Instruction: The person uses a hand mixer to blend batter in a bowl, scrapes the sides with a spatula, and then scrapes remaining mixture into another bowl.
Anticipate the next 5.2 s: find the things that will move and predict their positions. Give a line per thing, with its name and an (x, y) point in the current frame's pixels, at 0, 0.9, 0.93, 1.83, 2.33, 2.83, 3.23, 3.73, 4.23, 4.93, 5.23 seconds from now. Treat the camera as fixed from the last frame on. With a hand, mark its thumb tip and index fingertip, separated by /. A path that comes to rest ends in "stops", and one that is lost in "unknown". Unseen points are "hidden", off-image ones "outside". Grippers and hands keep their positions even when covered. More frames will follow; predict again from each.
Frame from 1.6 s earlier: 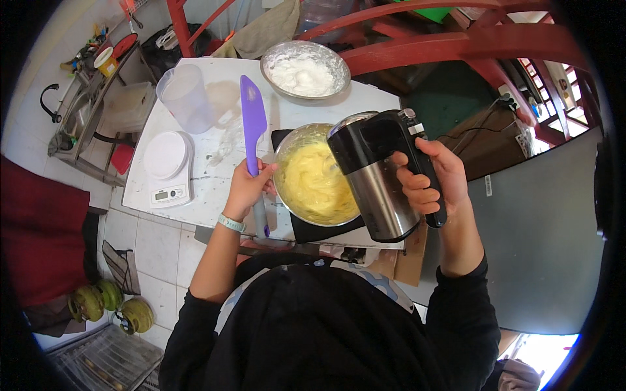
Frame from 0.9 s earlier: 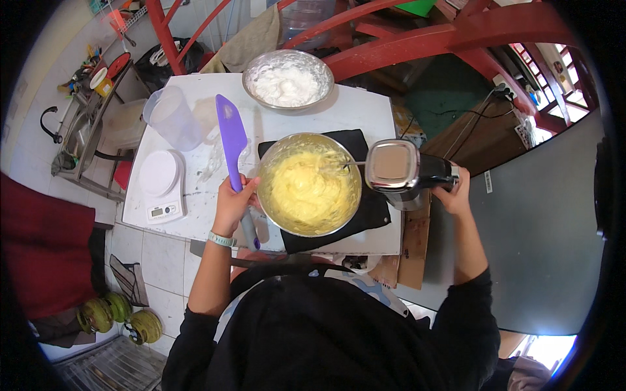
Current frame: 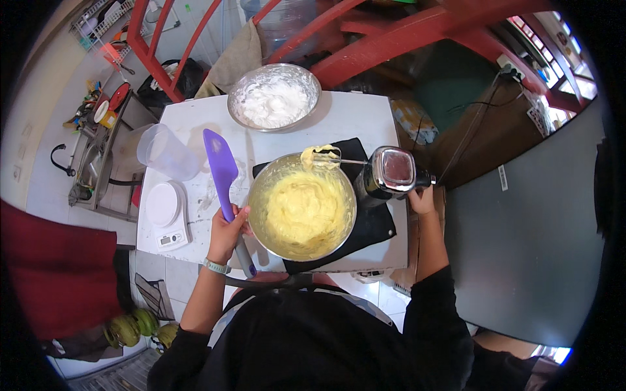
black and steel hand mixer: (387, 176) (375, 178) stops
purple spatula with grey handle: (226, 198) (278, 81) (286, 77) (313, 110) (314, 87) (336, 113) (328, 227) (315, 246) (360, 235) (318, 241) (331, 223)
wide steel bowl of whipped egg whites: (274, 97) (274, 97) (274, 97) (261, 103) (256, 109) (255, 114) stops
left hand: (248, 209)/(238, 213) (239, 124)/(235, 118) (238, 122)/(232, 118) (245, 131)/(237, 111) (243, 139)/(235, 121) (236, 168)/(236, 158) (256, 226)/(263, 201) (266, 228)/(266, 197) (264, 227)/(263, 199) stops
right hand: (405, 186)/(411, 170) (310, 111)/(327, 106) (317, 100)/(334, 96) (325, 112)/(343, 126) (335, 92)/(349, 110) (372, 155)/(384, 162) (353, 279)/(359, 257) (337, 296)/(349, 278) (372, 252)/(381, 262) (343, 269)/(358, 268) (353, 256)/(371, 252)

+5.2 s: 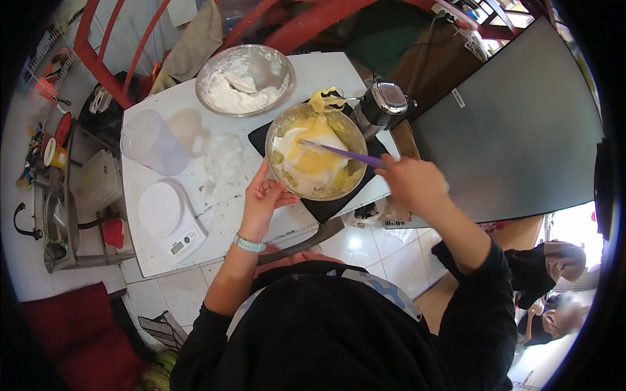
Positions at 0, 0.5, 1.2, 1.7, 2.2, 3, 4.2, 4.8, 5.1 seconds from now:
purple spatula with grey handle: (352, 155) (362, 131) (325, 178) (364, 163) (354, 161) (385, 180) (363, 197) (341, 146) (366, 185)
deep steel mixing bowl: (316, 152) (320, 152) (318, 152) (318, 152) (322, 151) (317, 168) (316, 169) stops
left hand: (283, 182)/(268, 159) (287, 181)/(273, 157) (288, 183)/(273, 159) (288, 184)/(274, 159) (290, 182)/(276, 157) (280, 197)/(267, 171) (279, 197)/(267, 172) (272, 195)/(262, 169) (264, 191)/(254, 167)
right hand: (383, 176)/(393, 169) (386, 149)/(397, 138) (339, 194)/(340, 204) (380, 190)/(383, 188) (382, 188)/(378, 172) (398, 187)/(400, 197) (396, 221)/(403, 211) (370, 178)/(367, 169) (366, 194)/(375, 203)

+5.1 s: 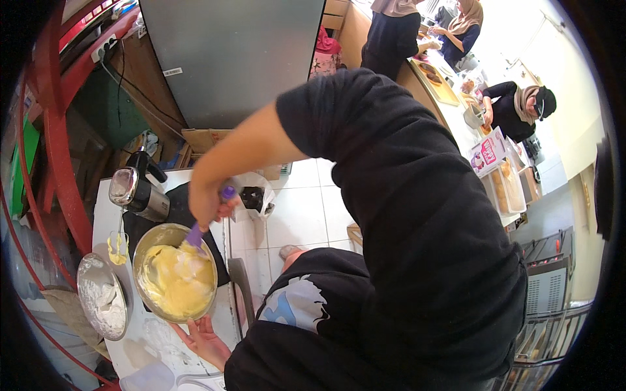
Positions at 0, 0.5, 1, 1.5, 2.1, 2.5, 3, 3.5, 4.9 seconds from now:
purple spatula with grey handle: (199, 231) (213, 249) (198, 271) (164, 221) (194, 276) (204, 227) (176, 242) (193, 261) (193, 214)
left hand: (188, 322)/(172, 318) (194, 317)/(177, 313) (195, 311)/(178, 307) stops
right hand: (206, 234)/(221, 224) (226, 248)/(249, 251) (238, 256)/(225, 245) (181, 208)/(180, 189) (209, 262)/(216, 273) (229, 222)/(240, 215) (203, 228)/(198, 215) (214, 249)/(211, 237) (197, 205)/(207, 184)

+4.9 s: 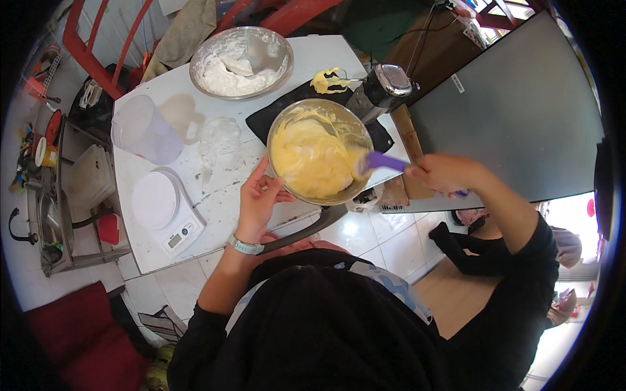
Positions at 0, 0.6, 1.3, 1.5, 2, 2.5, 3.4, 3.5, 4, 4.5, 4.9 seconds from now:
purple spatula with grey handle: (391, 163) (368, 178) (372, 178) (360, 186) outside outside outside outside (281, 8) (288, 10) (263, 32)
deep steel mixing bowl: (320, 152) (316, 151) (315, 150) (306, 157) (233, 43) (229, 4) (231, 6) outside outside outside outside
left hand: (282, 180)/(269, 155) (269, 168)/(266, 149) (297, 183)/(304, 178) (282, 198)/(288, 183) (192, 91)/(176, 48) (190, 41)/outside (193, 47)/(176, 13) (194, 39)/(174, 8) (185, 20)/outside (172, 31)/(148, 3) (185, 19)/outside
right hand: (407, 168)/(420, 170) (395, 195)/(405, 209) (414, 213)/(411, 194) (426, 212)/(411, 187) (365, 15)/outside outside outside outside (317, 4)/(316, 9) (328, 21)/(321, 19) (307, 68)/(300, 44)

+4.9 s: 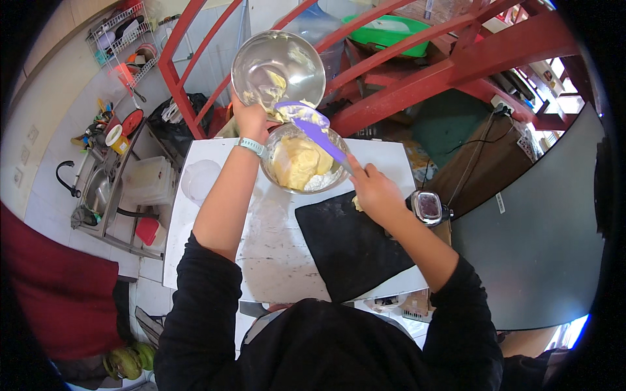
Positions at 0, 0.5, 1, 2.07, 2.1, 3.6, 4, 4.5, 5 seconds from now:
purple spatula with grey handle: (323, 140) (357, 101) (330, 144) (355, 76) (356, 78) (295, 131) (338, 135) (324, 147) (346, 91)
deep steel mixing bowl: (278, 76) (304, 69) (297, 64) (304, 82) (301, 79) (315, 84) (294, 92) (298, 66) (298, 67)
left hand: (262, 105)/(241, 76) (267, 101)/(254, 64) (261, 88)/(256, 54) (268, 105)/(264, 68) (267, 106)/(260, 69) (291, 128)/(261, 99) (272, 130)/(251, 99) (268, 96)/(250, 59) (264, 95)/(252, 56)
right hand: (352, 182)/(352, 158) (379, 131)/(382, 131) (365, 164)/(367, 160) (384, 112)/(387, 92) (382, 116)/(386, 98) (319, 156)/(287, 152) (351, 167)/(336, 160) (347, 197)/(350, 169) (389, 135)/(387, 103)

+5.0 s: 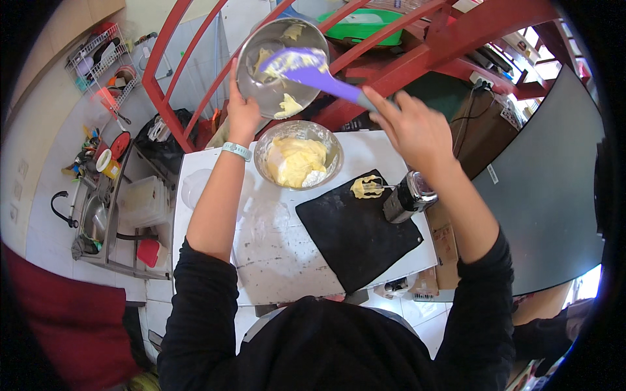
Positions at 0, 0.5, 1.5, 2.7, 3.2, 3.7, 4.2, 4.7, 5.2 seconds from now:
purple spatula with grey handle: (333, 85) (332, 101) (353, 71) (344, 92) (348, 67) (337, 83) (336, 99) (337, 132) (299, 122)
deep steel mixing bowl: (282, 68) (287, 75) (292, 82) (300, 73) (291, 74) (306, 72) (299, 70) (247, 64) (269, 68)
left hand: (253, 99)/(237, 62) (256, 109)/(238, 74) (249, 109)/(238, 74) (257, 103)/(242, 73) (252, 104)/(239, 74) (257, 99)/(247, 72) (255, 97)/(237, 76) (222, 101)/(197, 77) (253, 104)/(226, 78)
right hand: (378, 120)/(372, 91) (369, 119)/(367, 111) (393, 92)/(390, 79) (383, 110)/(382, 108) (390, 92)/(390, 86) (380, 85)/(382, 84) (381, 104)/(383, 105) (374, 148)/(375, 145) (330, 160)/(329, 138)

